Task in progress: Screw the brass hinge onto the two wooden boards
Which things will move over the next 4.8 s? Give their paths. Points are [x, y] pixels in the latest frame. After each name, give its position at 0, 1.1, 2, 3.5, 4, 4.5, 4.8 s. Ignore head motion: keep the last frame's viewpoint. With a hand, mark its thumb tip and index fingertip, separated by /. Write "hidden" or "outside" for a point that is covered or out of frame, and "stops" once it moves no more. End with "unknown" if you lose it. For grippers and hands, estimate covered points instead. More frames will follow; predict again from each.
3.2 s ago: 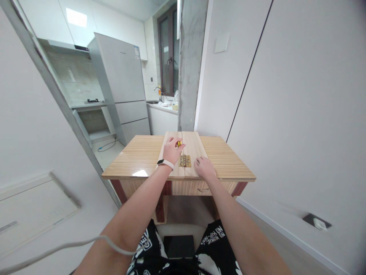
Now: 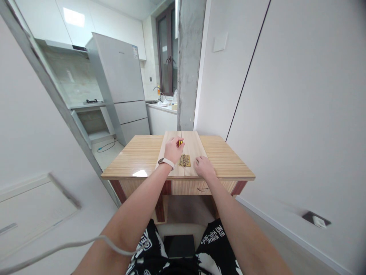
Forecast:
right hand: [195, 161]/[196, 162] [196, 161]/[196, 161] [195, 161]/[196, 162] [195, 161]/[196, 161] [195, 161]/[197, 162] [192, 147]/[192, 145] [182, 143]/[181, 142]

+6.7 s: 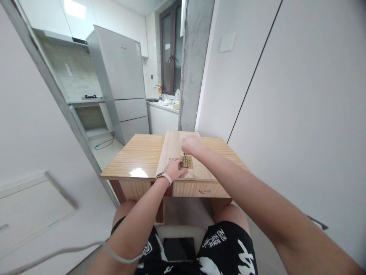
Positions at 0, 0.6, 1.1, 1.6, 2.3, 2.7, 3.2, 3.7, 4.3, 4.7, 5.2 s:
yellow and black screwdriver: [185, 154] [184, 152] [183, 151] [185, 153] [184, 152] [188, 148] [208, 157] [210, 159] [209, 159] [209, 159] [204, 156]
small metal screw: [170, 159] [170, 159] [170, 159] [170, 159] [170, 159] [172, 159] [173, 160] [188, 160] [190, 161] [191, 162] [193, 163]
left hand: [187, 170]/[184, 163] [187, 170]/[184, 163] [187, 170]/[184, 164] [187, 170]/[184, 163] [187, 170]/[184, 163] [182, 165]/[180, 157] [170, 159]/[171, 160] [187, 161]/[190, 161] [192, 162]/[194, 164] stops
right hand: [183, 147]/[185, 146] [184, 150]/[186, 149] [184, 150]/[182, 148] [184, 150]/[185, 148] [183, 151]/[186, 149] [188, 144]/[190, 144] [209, 155]/[211, 156] [211, 158]/[213, 160] [211, 158]/[213, 160] [210, 158]/[212, 160] [205, 154]/[206, 154]

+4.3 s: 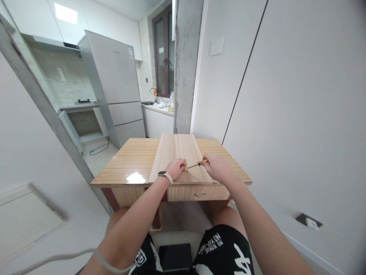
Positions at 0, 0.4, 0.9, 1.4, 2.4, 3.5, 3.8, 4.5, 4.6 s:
yellow and black screwdriver: [201, 163] [201, 162] [195, 159] [189, 157] [187, 154] [183, 156] stops
left hand: [185, 166]/[187, 167] [185, 167]/[187, 168] [184, 168]/[187, 165] [183, 168]/[187, 166] [186, 175]/[183, 164] stops
right hand: [202, 161]/[204, 163] [201, 161]/[204, 163] [196, 157]/[198, 157] [192, 155]/[190, 156] [188, 153]/[185, 153] [184, 155]/[180, 154] [179, 153]/[183, 152] [182, 153]/[181, 151] [183, 153]/[180, 151]

